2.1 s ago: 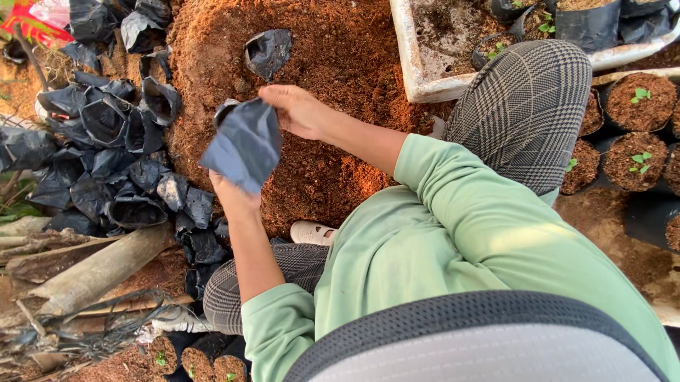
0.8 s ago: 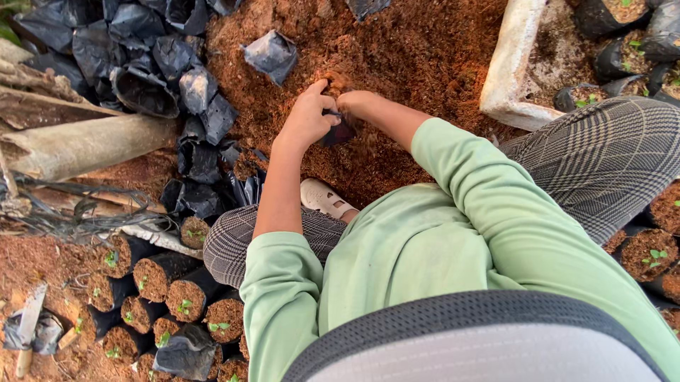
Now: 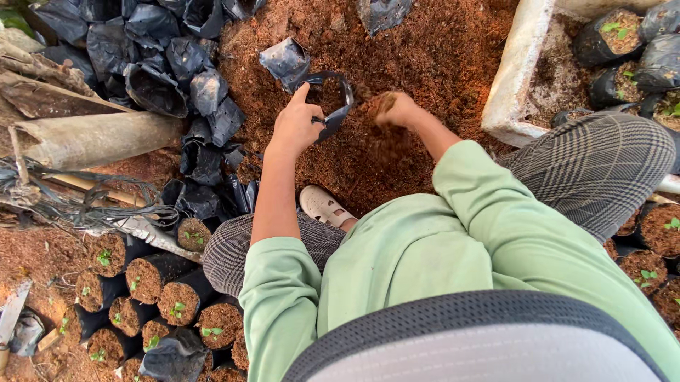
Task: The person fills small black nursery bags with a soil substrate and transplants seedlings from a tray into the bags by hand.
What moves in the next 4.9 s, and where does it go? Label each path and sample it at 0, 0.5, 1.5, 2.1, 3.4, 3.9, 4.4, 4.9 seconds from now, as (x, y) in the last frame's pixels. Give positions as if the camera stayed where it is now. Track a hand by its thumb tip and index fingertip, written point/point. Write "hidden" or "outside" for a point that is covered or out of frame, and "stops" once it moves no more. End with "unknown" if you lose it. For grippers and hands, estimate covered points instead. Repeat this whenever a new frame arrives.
large black nursery bag: (325, 104) (321, 114) (323, 113) (325, 114) (320, 115) (311, 109) (315, 120) (313, 110)
small empty black bag: (285, 62) (285, 62) (369, 36) (142, 18) hidden hidden hidden hidden
crumpled empty black bag: (382, 13) (382, 13) outside hidden hidden hidden hidden hidden
left hand: (322, 128)/(324, 118) (319, 128)/(316, 118) (305, 113)/(307, 102) (299, 110)/(306, 97) (295, 106)/(296, 88) (327, 137)/(330, 129) (306, 136)/(307, 125) (326, 143)/(319, 126)
right hand: (375, 121)/(374, 102) (321, 105)/(312, 101) (374, 38)/outside unknown

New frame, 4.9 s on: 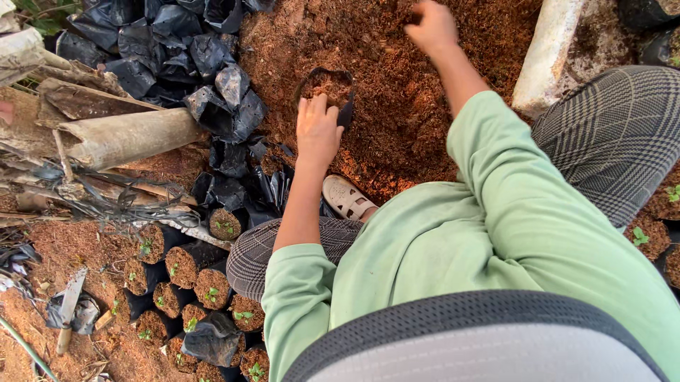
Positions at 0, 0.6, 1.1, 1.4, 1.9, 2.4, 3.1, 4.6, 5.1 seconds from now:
large black nursery bag: (326, 98) (329, 98) (326, 105) (332, 106) (327, 101) (332, 101) (323, 104) (327, 115) (327, 115)
left hand: (340, 130)/(333, 114) (340, 129)/(344, 107) (322, 126)/(323, 119) (325, 125)/(328, 121) (319, 120)/(323, 114) (338, 122)/(336, 112) (298, 102)/(283, 95) (301, 129)/(303, 137) (288, 114)/(278, 117)
right hand: (398, 37)/(408, 14) (363, 68)/(366, 59) (334, 68)/(320, 57) (342, 98)/(333, 85) (355, 81)/(349, 75) (394, 134)/(377, 115) (334, 79)/(336, 67) unknown

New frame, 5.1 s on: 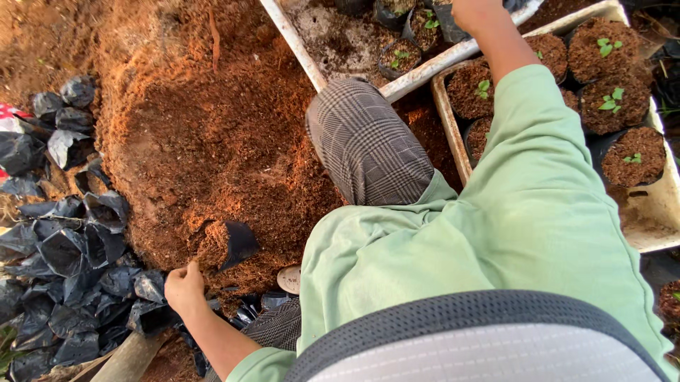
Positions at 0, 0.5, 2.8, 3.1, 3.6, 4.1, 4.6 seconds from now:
small dusty black seedling bag: hidden hidden hidden outside outside (357, 59) (211, 177)
green seedling with root ball: hidden hidden hidden hidden outside (344, 52) (197, 176)
left hand: (194, 266)/(191, 272) (244, 179)/(202, 165) (254, 191)/(251, 186) (262, 192)/(258, 187) (263, 188)/(259, 182) (281, 161)/(230, 142) (231, 183)/(205, 174)

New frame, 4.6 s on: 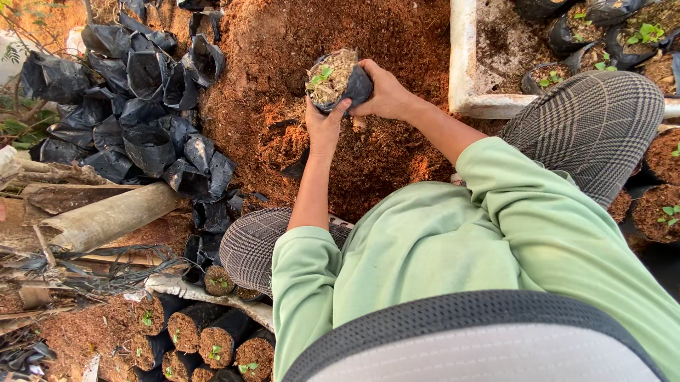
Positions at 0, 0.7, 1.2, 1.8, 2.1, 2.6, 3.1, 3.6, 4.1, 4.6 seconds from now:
large black nursery bag: (287, 151) (287, 151) (287, 151) (287, 151) (287, 151) (287, 151) (288, 136) (289, 149) (292, 144) (298, 144)
small dusty black seedling bag: (340, 83) (352, 92) (361, 103) (353, 86) (347, 90) (296, 44) (292, 78) stops
green seedling with root ball: (323, 75) (349, 75) (371, 75) (374, 62) (382, 55) (385, 63) (287, 112) (263, 140) (261, 136) (267, 132)
left hand: (350, 99)/(324, 79) (372, 112)/(328, 79) (353, 121)/(324, 81) (335, 104)/(341, 100) (331, 98)/(325, 102) (274, 69)/(268, 69) (307, 165)/(284, 139) (293, 155)/(269, 137) (286, 144)/(277, 139) (286, 138)/(278, 126)
right hand: (352, 112)/(353, 71) (362, 95)/(359, 67) (362, 104)/(356, 91) (367, 86)/(364, 80) (378, 77)/(379, 71) (382, 82)/(391, 79) (307, 117)/(304, 110) (290, 134)/(283, 122) (290, 133)/(286, 124) (351, 182)/(334, 167)

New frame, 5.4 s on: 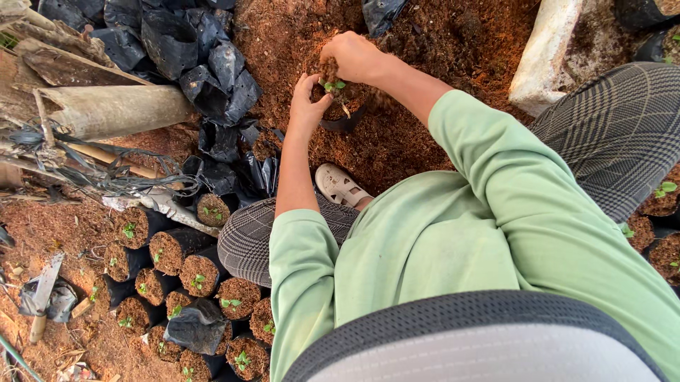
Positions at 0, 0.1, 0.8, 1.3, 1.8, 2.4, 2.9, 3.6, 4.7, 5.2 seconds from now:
left hand: (331, 96)/(320, 75) (332, 95)/(317, 72) (333, 100)/(323, 75) (328, 103)/(324, 90) (320, 106)/(327, 84) (323, 105)/(317, 74) (322, 97)/(318, 74) (333, 106)/(327, 75) (323, 116)/(322, 90) (326, 116)/(316, 66)
right hand: (340, 66)/(323, 58) (344, 65)/(321, 53) (381, 90)/(353, 80) (363, 92)/(345, 85) (385, 86)/(358, 80) (342, 77)/(330, 73) (358, 110)/(348, 102) (355, 75)/(353, 74) (378, 94)/(368, 94) (348, 73)/(328, 59)

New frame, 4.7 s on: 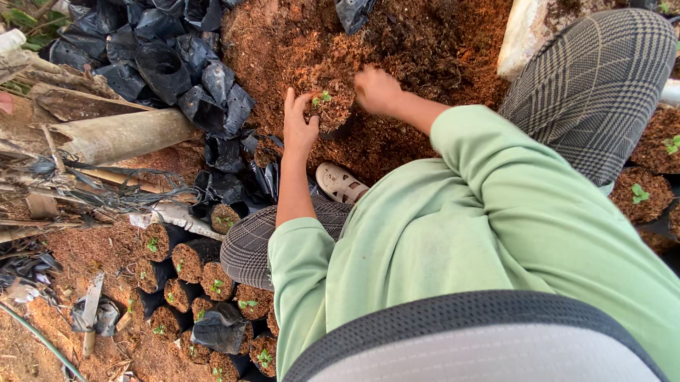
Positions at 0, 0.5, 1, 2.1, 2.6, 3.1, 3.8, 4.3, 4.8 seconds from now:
large black nursery bag: (329, 108) (330, 109) (329, 108) (374, 91) outside outside outside hidden hidden
green seedling with root ball: (321, 99) (321, 99) (321, 99) (373, 80) outside outside outside hidden hidden
left hand: (314, 118)/(310, 93) (317, 117)/(300, 71) (317, 114)/(303, 78) (356, 106)/(347, 113) (412, 64)/(409, 62) (427, 75)/(428, 73) (431, 67)/(429, 60) (213, 160)/(212, 156) (282, 198)/(263, 196)
right hand: (368, 89)/(359, 91) (334, 73)/(313, 63) (342, 112)/(344, 108) (403, 80)/(413, 88) outside outside outside unknown

